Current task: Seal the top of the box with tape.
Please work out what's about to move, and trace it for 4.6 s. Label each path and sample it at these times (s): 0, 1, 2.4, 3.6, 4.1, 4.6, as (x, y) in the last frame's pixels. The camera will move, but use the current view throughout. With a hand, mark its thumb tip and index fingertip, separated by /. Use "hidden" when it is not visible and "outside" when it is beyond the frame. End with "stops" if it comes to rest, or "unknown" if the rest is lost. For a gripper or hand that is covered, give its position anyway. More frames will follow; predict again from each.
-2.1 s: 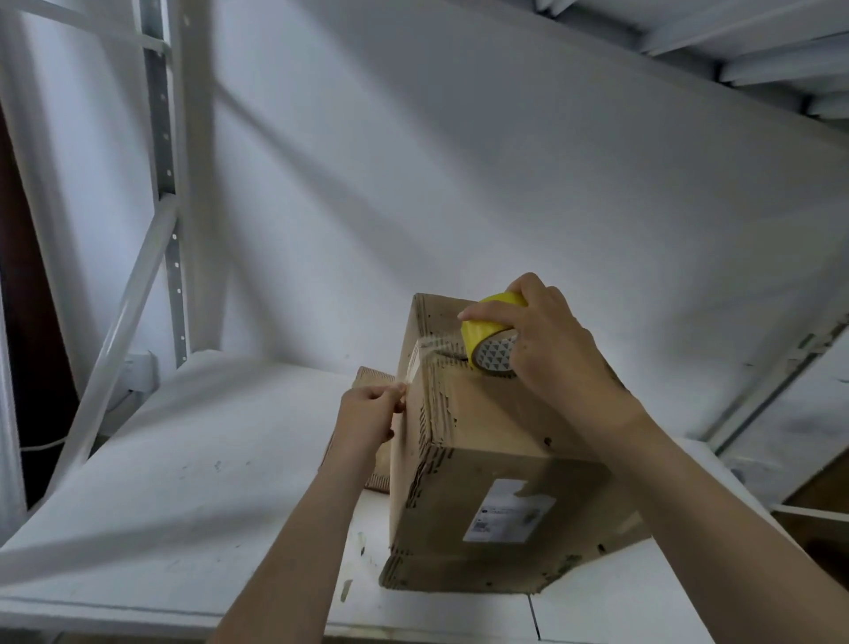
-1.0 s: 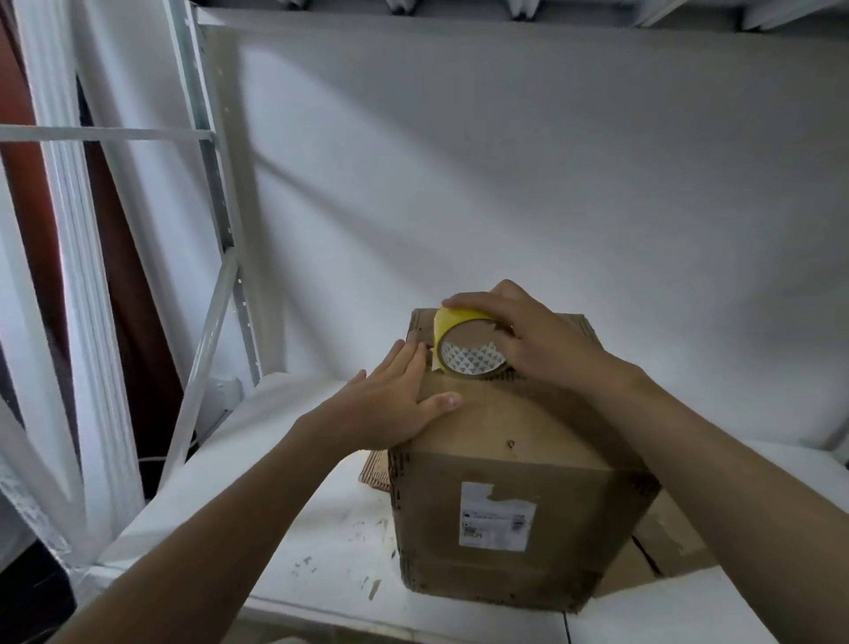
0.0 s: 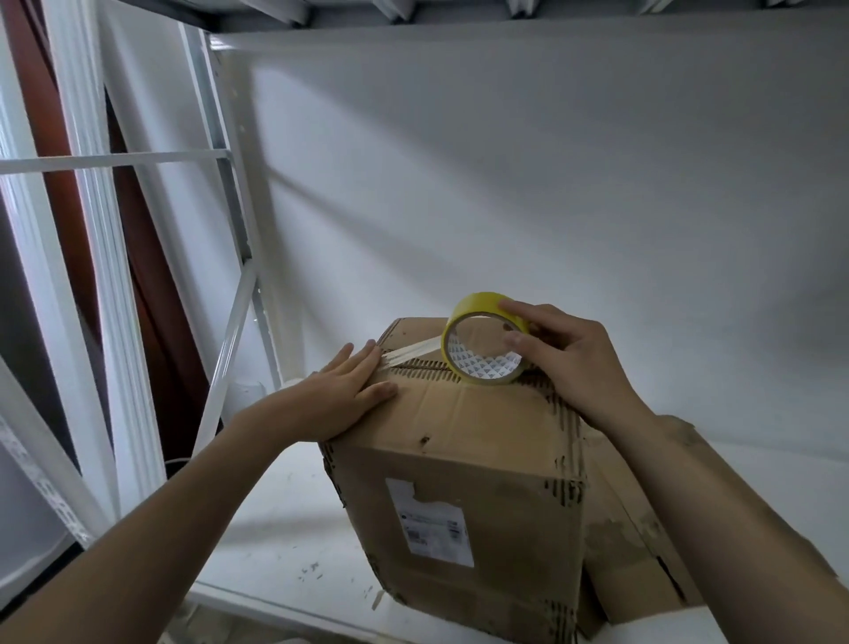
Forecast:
large cardboard box: (464, 471) (507, 483) (514, 482) (517, 479) (492, 465) (441, 442)
yellow tape roll: (486, 339) (549, 354) (644, 378) (716, 415) (681, 432) (545, 400)
left hand: (395, 383)/(381, 343) (517, 406)/(468, 350) (562, 438)/(510, 363) (597, 451)/(542, 374) (679, 500)/(605, 388) (437, 389)/(459, 346)
right hand: (508, 336)/(499, 302) (557, 340)/(538, 317) (645, 384)/(632, 326) (711, 397)/(659, 379) (678, 430)/(640, 389) (516, 389)/(518, 335)

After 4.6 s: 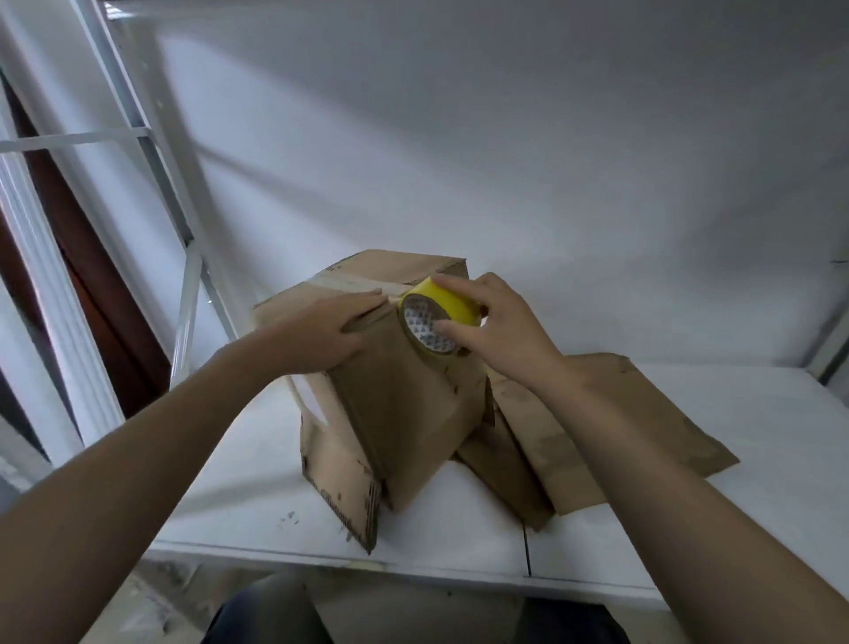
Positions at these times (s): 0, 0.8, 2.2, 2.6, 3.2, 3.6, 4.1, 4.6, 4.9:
large cardboard box: (378, 378) (359, 358) (346, 351) (352, 349) (356, 349) (336, 336) (267, 381) (235, 380) (259, 377)
yellow tape roll: (438, 316) (337, 363) (354, 432) (349, 423) (240, 476) stops
left hand: (368, 331)/(387, 292) (287, 340)/(314, 316) (334, 380)/(339, 383) (330, 380)/(329, 374) (299, 389)/(240, 378) (244, 342)/(212, 321) (203, 363)/(224, 340) (336, 366)/(323, 349) (388, 388)/(376, 355)
right hand: (436, 321)/(434, 273) (303, 374)/(325, 321) (307, 340)/(315, 322) (318, 361)/(323, 317) (337, 361)/(334, 305) (358, 330)/(374, 289) (292, 375)/(293, 324) (521, 452)/(523, 436) (568, 514)/(578, 461)

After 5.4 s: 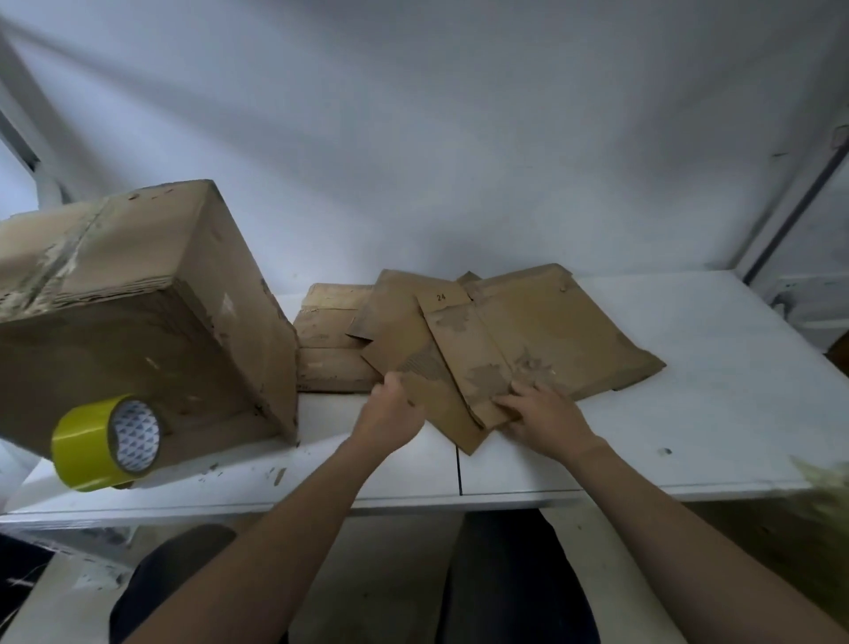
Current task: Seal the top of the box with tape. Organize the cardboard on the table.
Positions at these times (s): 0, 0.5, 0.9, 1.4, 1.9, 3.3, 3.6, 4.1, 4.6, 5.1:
stained flattened carton with label: (535, 341) (538, 297) (519, 282) (584, 220) (708, 292) (763, 363) stops
small dark flattened carton: (424, 374) (461, 343) (475, 273) (551, 250) (572, 274) (573, 397) stops
small folded cardboard piece: (395, 303) (395, 303) (395, 303) (395, 303) (420, 308) (583, 248) (626, 327) (620, 328) (639, 283) (639, 283)
long flattened carton: (334, 341) (334, 341) (334, 341) (334, 341) (334, 341) (334, 341) (334, 341) (402, 340) (389, 309) (449, 323)
left hand: (424, 404)/(405, 383) (459, 378)/(455, 377) (495, 292)/(495, 299) (460, 272)/(467, 283) (445, 344)/(439, 345) (474, 308)/(482, 314) (484, 390)/(471, 361) (519, 394)/(473, 359) (474, 299)/(467, 305) (529, 331)/(527, 336)
right hand: (499, 421)/(492, 395) (546, 338)/(531, 318) (511, 374)/(507, 301) (631, 237)/(632, 209) (637, 315)/(619, 289) (655, 287)/(628, 258) (608, 409)/(603, 370) (564, 398)/(591, 372) (567, 371)/(592, 367) (527, 306)/(526, 317)

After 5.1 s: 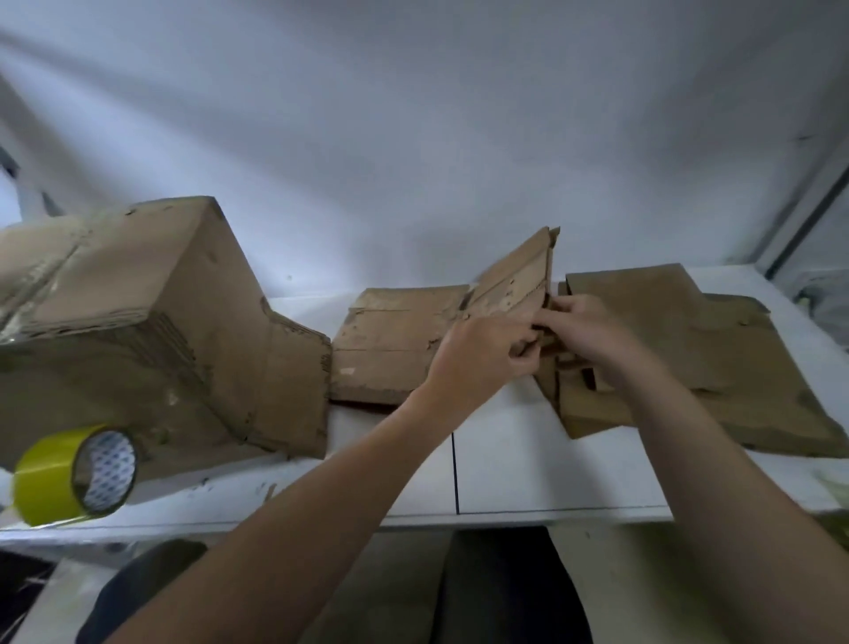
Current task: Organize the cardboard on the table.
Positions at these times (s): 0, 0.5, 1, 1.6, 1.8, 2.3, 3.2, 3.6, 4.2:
long flattened carton: (444, 332) (559, 300) (644, 379) (630, 357) (621, 352) (616, 355) (619, 360) (619, 360) (585, 362)
small white box cutter: hidden hidden (471, 314) (471, 314) (471, 314) (464, 334) (452, 373) (401, 381) (213, 414)
left hand: (528, 345)/(526, 350) (455, 341)/(439, 320) (464, 369)/(443, 352) (468, 359)/(469, 351) (475, 337)/(475, 325) (457, 334)/(459, 333) (454, 383)/(457, 361) (437, 395)/(433, 373) (202, 439)/(203, 407)
right hand: (526, 317)/(525, 328) (706, 280)/(703, 249) (657, 389)/(722, 334) (567, 403)/(578, 369) (558, 403)/(573, 372) (555, 400)/(573, 375) (541, 412)/(569, 385) (518, 400)/(534, 384) (213, 430)/(203, 423)

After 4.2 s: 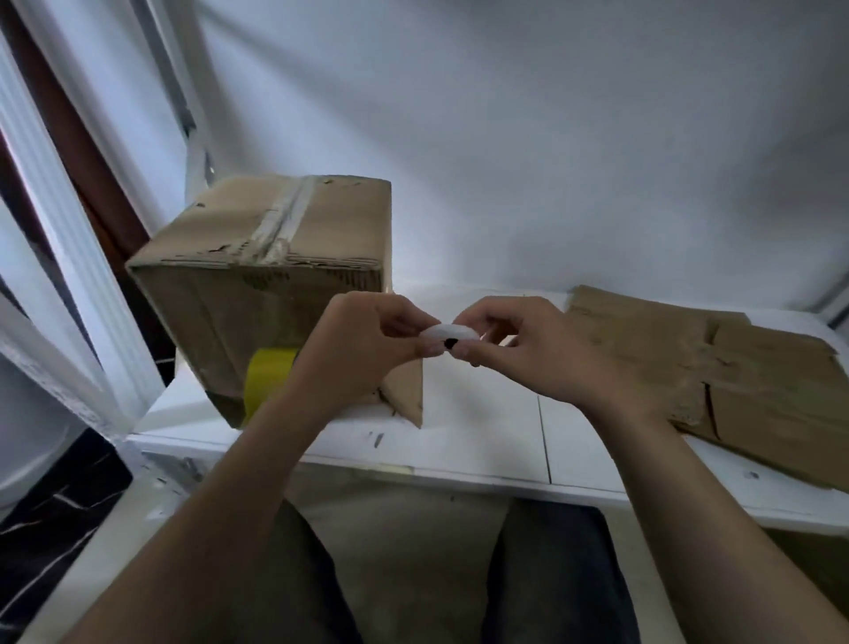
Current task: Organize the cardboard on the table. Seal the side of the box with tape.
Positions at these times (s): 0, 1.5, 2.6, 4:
large cardboard box: (279, 285) (279, 285) (279, 285) (327, 304)
yellow tape roll: (269, 382) (289, 394) (346, 423) (182, 344)
small white box cutter: (448, 336) (288, 310) (487, 412) hidden
left hand: (445, 352)/(445, 328) (258, 346)/(281, 350) (340, 380)/(357, 379) (180, 319)/(145, 302)
right hand: (453, 347)/(449, 339) (275, 318)/(268, 310) (473, 422)/(479, 419) (344, 356)/(351, 268)

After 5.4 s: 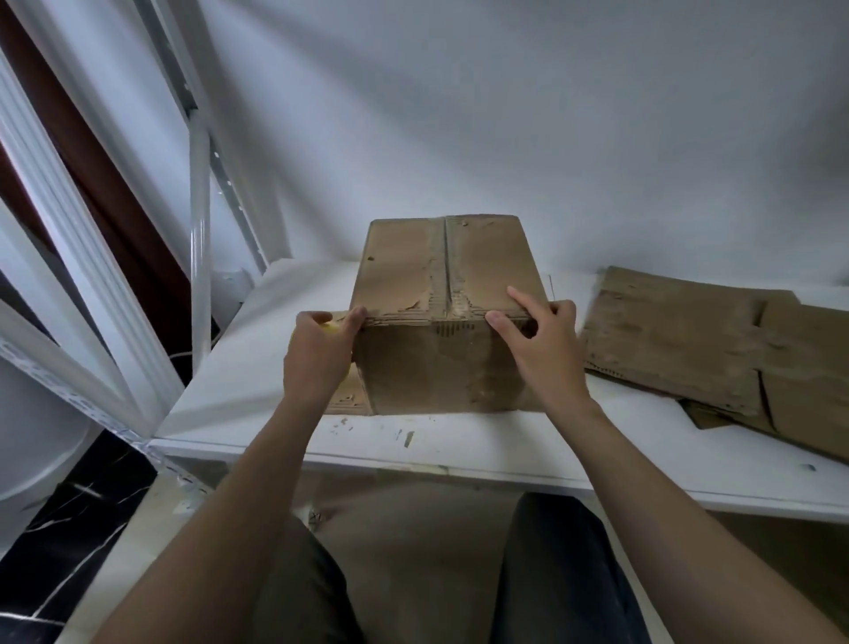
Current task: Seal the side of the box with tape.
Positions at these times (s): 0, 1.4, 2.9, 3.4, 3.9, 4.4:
yellow tape roll: (332, 323) (486, 349) (574, 311) (573, 316) (576, 317) (564, 322)
left hand: (363, 302)/(330, 314) (374, 311)/(376, 306) (342, 310)/(344, 315) (334, 312)/(338, 313) (364, 307)/(361, 287) (496, 355)/(442, 294)
right hand: (492, 311)/(514, 284) (491, 371)/(454, 341) (587, 321)/(551, 316) (584, 320)/(548, 317) (580, 324)/(550, 316) (572, 326)/(537, 322)

